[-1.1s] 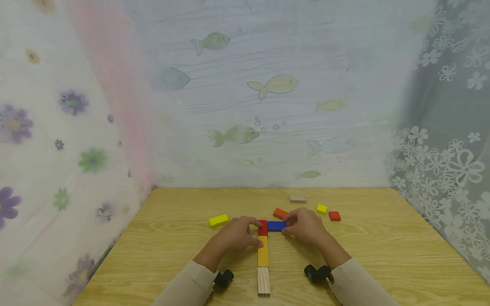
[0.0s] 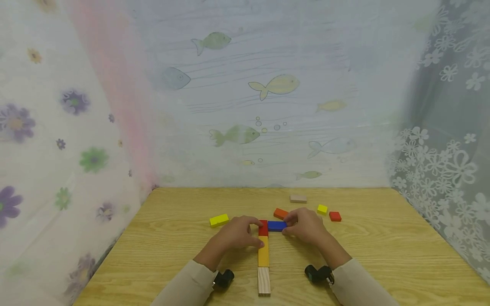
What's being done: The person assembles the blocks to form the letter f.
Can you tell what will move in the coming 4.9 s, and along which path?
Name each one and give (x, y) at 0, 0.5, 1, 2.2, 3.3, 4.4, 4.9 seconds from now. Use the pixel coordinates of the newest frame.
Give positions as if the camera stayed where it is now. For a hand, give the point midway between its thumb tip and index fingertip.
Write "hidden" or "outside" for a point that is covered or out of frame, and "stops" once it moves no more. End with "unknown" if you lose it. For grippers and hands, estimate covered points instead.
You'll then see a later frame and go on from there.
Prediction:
left hand: (262, 236) (262, 236) (262, 236) (256, 225) (217, 217) (217, 222) (223, 221)

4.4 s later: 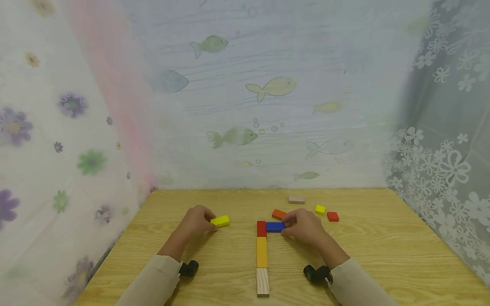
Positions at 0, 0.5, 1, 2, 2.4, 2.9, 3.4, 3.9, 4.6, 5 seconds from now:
long yellow block: (220, 222) (226, 221) (232, 222) (242, 225) (245, 226) stops
left hand: (215, 224) (221, 222) (228, 223) (237, 226) (240, 227) stops

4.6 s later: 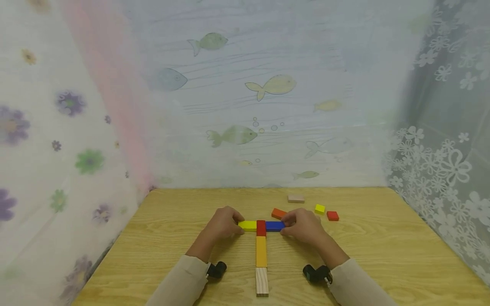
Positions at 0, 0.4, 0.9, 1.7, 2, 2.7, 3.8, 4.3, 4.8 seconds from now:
right hand: (278, 227) (278, 227) (278, 227) (277, 224) (279, 227) (280, 221) (283, 212) (281, 213) (279, 214)

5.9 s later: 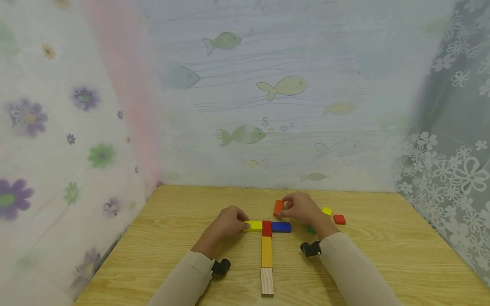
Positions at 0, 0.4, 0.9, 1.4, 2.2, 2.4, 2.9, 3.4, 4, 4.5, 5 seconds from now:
red-orange rectangular block: (279, 208) (272, 208) (269, 211) stops
right hand: (278, 208) (272, 209) (268, 211) (268, 212) (268, 213) (268, 213) (267, 213) (272, 214) (280, 226) stops

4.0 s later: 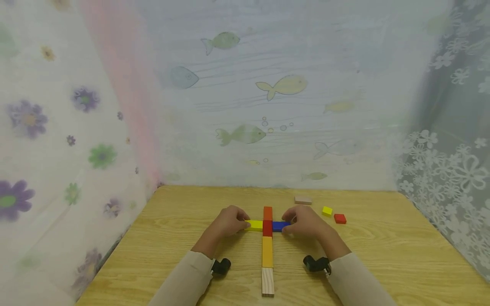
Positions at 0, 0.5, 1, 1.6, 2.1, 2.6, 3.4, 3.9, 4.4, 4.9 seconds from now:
right hand: (280, 226) (280, 227) (279, 227) (279, 227) (279, 227) (279, 224) (292, 197) (300, 196) (300, 201) (300, 208)

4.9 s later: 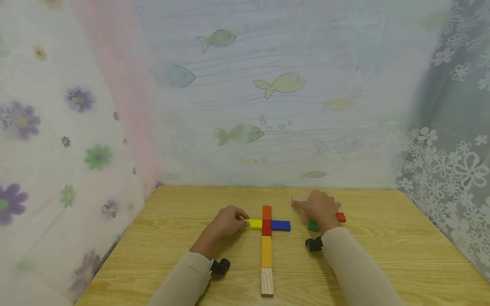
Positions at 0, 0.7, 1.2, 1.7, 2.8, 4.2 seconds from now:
plain wooden block: (299, 199) (295, 199) (287, 198) (281, 198) (271, 199) (270, 199)
right hand: (299, 206) (294, 205) (287, 204) (281, 203) (272, 203) (271, 204)

